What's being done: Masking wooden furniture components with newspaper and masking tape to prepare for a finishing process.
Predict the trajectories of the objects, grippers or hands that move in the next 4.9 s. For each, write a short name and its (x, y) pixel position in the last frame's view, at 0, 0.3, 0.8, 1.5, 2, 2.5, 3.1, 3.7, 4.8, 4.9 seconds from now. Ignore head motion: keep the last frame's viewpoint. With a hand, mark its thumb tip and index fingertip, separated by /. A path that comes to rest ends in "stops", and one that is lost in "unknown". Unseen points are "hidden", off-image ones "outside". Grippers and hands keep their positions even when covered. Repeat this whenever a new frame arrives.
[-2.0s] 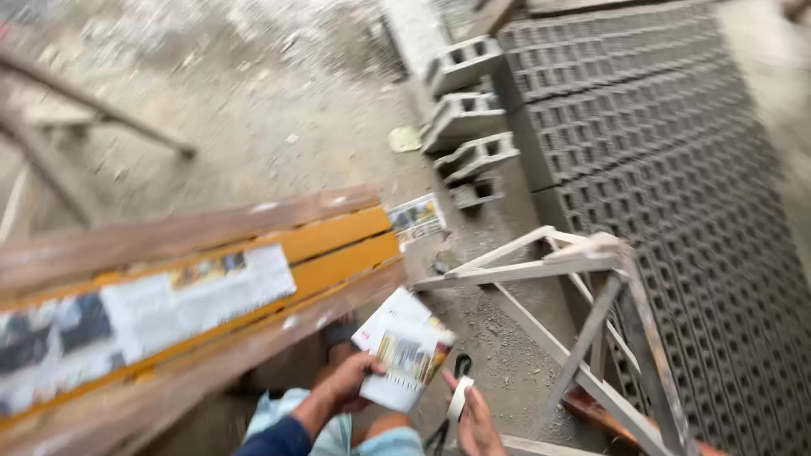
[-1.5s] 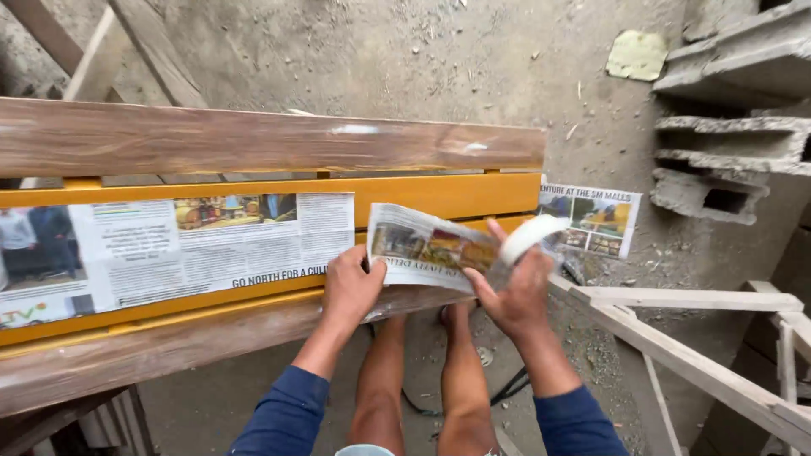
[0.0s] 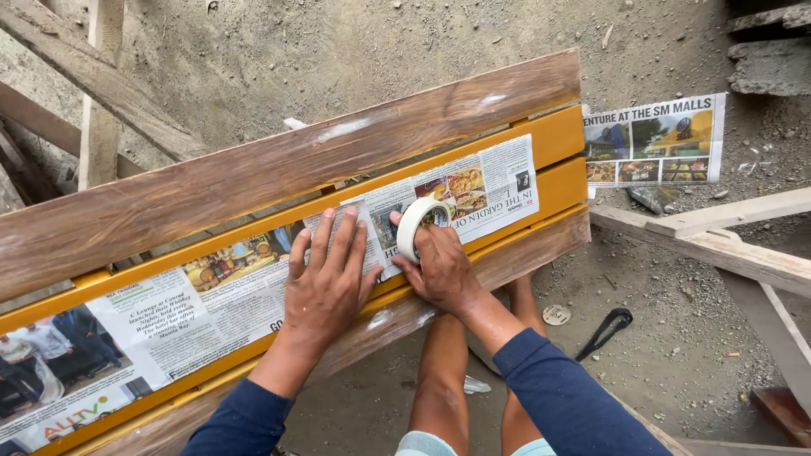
white masking tape roll: (423, 227) (423, 227) (413, 254) (434, 253) (413, 266) (412, 222) (436, 211) (418, 225) (414, 214) (413, 214)
newspaper strip with food photos: (446, 203) (444, 204) (418, 212) (401, 206) (403, 210) (406, 203) (406, 201) (415, 195) (412, 189) (411, 189)
left hand: (377, 266)/(359, 225) (375, 265)/(356, 219) (370, 267)/(365, 227) (371, 263)/(367, 260) (365, 250)/(354, 256) (377, 273)/(377, 258) (364, 255)/(355, 227) (372, 271)/(355, 216) (372, 268)/(364, 234) (372, 270)/(367, 224)
right hand: (395, 256)/(400, 214) (394, 259)/(400, 218) (409, 292)/(410, 278) (406, 285)/(415, 243) (387, 286)/(379, 274) (384, 268)/(384, 246) (403, 228)/(413, 225) (382, 234)/(395, 213) (375, 229)/(382, 210) (376, 228)/(383, 209)

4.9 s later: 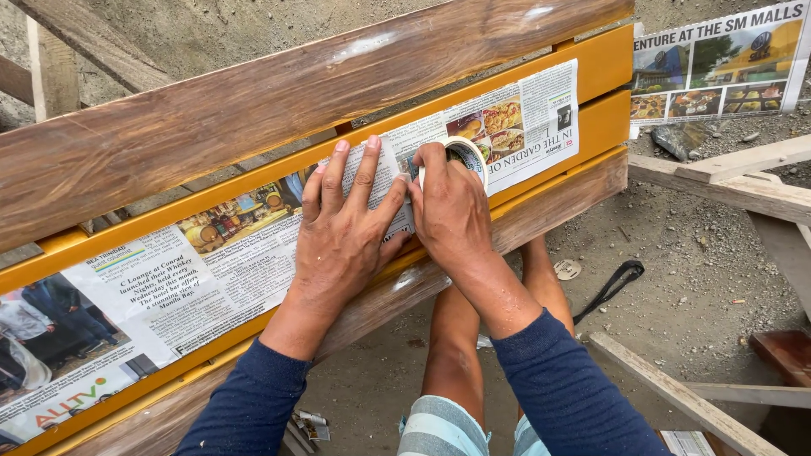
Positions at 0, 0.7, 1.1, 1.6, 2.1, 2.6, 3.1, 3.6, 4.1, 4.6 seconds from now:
white masking tape roll: (456, 165) (475, 176) (499, 213) (624, 273) (674, 265) (695, 245) (746, 152) (752, 111) (616, 130) (636, 109)
newspaper strip with food photos: (454, 133) (450, 144) (451, 146) (477, 143) (472, 162) (466, 167) (450, 153) (453, 129) (444, 138) (449, 113)
short newspaper piece with SM Malls headline: (716, 66) (716, 66) (716, 66) (716, 66) (716, 66) (716, 66) (716, 66) (684, 74) (596, 75) (586, 92)
long newspaper strip with group photo: (152, 284) (152, 284) (152, 284) (152, 284) (126, 279) (130, 280) (115, 265) (135, 229) stops
left hand: (406, 234)/(401, 178) (396, 186)/(394, 166) (410, 190)/(395, 155) (420, 181)/(422, 157) (417, 201)/(416, 177) (410, 202)/(410, 167) (415, 201)/(395, 143) (410, 186)/(398, 130) (534, 163)/(540, 113) (531, 54)/(539, 43)
right hand: (410, 183)/(421, 159) (417, 202)/(443, 169) (454, 244)/(475, 199) (601, 295)/(647, 211) (647, 284)/(682, 199) (667, 268)/(714, 182) (722, 147)/(808, 131) (713, 120)/outside (575, 145)/(637, 76) (591, 127)/(667, 56)

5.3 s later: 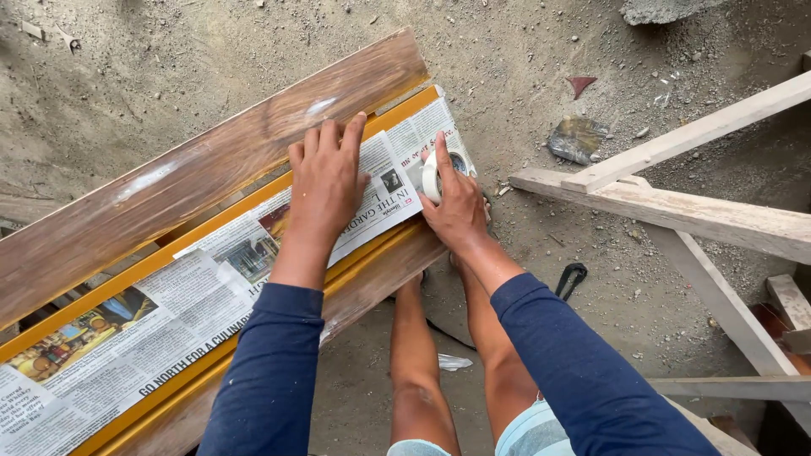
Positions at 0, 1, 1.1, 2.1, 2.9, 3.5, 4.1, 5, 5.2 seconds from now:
white masking tape roll: (442, 175) (484, 117) (485, 117) (502, 150) (511, 156) (514, 158) (506, 175) (496, 175) (522, 165)
newspaper strip with food photos: (279, 225) (288, 205) (289, 200) (315, 175) (318, 167) (317, 163) (326, 160) (313, 159) (305, 165)
short newspaper piece with SM Malls headline: (422, 143) (448, 120) (451, 124) (469, 115) (478, 119) stops
left hand: (367, 179)/(360, 116) (399, 190)/(419, 154) (405, 190)/(424, 154) (425, 187)/(441, 137) (426, 181)/(446, 142) (424, 179)/(442, 144) (430, 180)/(443, 146) (424, 177)/(440, 140) (422, 176)/(435, 140)
right hand: (421, 193)/(449, 129) (463, 132)/(511, 63) (462, 131)/(496, 68) (474, 161)/(539, 105) (484, 162)/(529, 109) (491, 165)/(520, 122) (485, 181)/(511, 139) (483, 189)/(514, 133) (505, 169)/(566, 128)

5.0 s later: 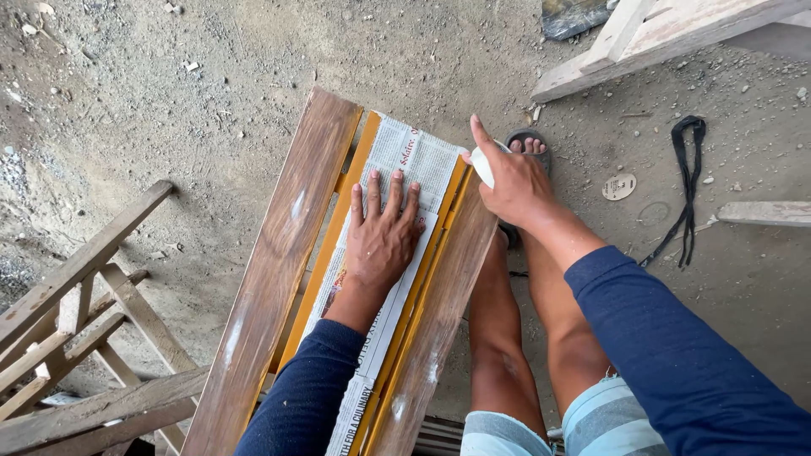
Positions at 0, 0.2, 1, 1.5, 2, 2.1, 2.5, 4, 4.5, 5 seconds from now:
white masking tape roll: (488, 163) (498, 144) (466, 145) (405, 103) (398, 98) (398, 100) (392, 104) (440, 176) (457, 226) (476, 275)
newspaper strip with food photos: (332, 284) (332, 291) (337, 295) (341, 299) (343, 294) (343, 295) (346, 294) (347, 302) (361, 322) (361, 322)
short newspaper piece with SM Malls headline: (413, 157) (414, 160) (420, 160) (418, 166) (430, 157) (433, 158) (438, 151) (411, 158) stops
left hand: (423, 223)/(414, 183) (421, 223)/(411, 185) (419, 223)/(414, 186) (417, 228)/(415, 190) (415, 224)/(412, 188) (412, 224)/(411, 188) (411, 226)/(409, 188) (421, 220)/(408, 193) (440, 240)/(433, 231) (457, 275)/(439, 277)
right hand: (488, 181)/(472, 119) (488, 157)/(509, 81) (463, 154)/(441, 111) (391, 118)/(384, 72) (382, 115)/(375, 91) (384, 115)/(376, 94) (378, 115)/(367, 98) (450, 183)/(437, 118) (464, 249)/(454, 192) (478, 281)/(466, 270)

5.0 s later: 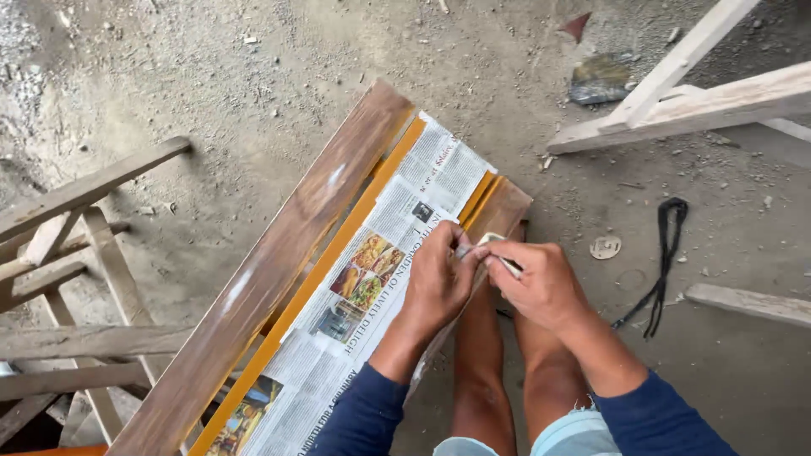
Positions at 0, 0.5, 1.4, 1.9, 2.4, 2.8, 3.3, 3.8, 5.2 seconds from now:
white masking tape roll: (499, 255) (515, 249) (533, 195) (536, 205) (530, 205) (488, 179) (461, 165) (455, 169) (459, 207)
newspaper strip with food photos: (360, 284) (360, 284) (342, 270) (336, 268) (335, 274) (336, 276) (340, 282) stops
small torn piece of masking tape: (465, 251) (453, 265) (501, 195) (504, 203) (499, 200) (461, 202) (420, 196) hidden hidden
left hand: (481, 250)/(464, 246) (442, 263)/(441, 256) (437, 235)/(407, 178) (433, 228)/(407, 174) (409, 210)/(409, 180) (419, 224)/(393, 186) (415, 226)/(396, 200) (412, 224)/(401, 197) (420, 227)/(402, 181)
right hand: (499, 262)/(489, 249) (506, 252)/(519, 201) (509, 201)/(516, 194) (510, 211)/(519, 201) (507, 213)/(511, 199) (468, 199)/(470, 193) (422, 192)/(429, 190) (418, 192)/(424, 186) (435, 228)/(422, 190)

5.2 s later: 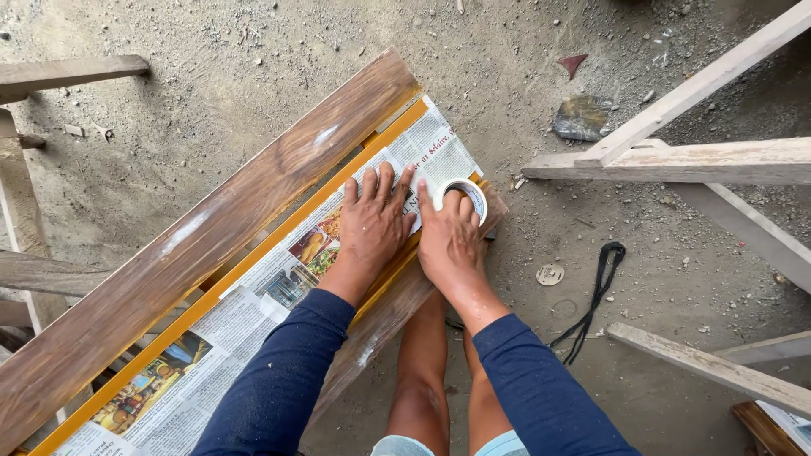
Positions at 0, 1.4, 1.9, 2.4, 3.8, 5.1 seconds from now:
white masking tape roll: (461, 203) (662, 271) (635, 270) (595, 269) outside hidden
newspaper strip with food photos: (313, 255) (308, 253) (322, 284) (322, 284) (322, 284) hidden
left hand: (413, 214)/(408, 164) (342, 314)/(286, 297) (429, 455)/(413, 434) outside outside outside
right hand: (432, 218)/(427, 177) (649, 284)/(665, 234) unknown

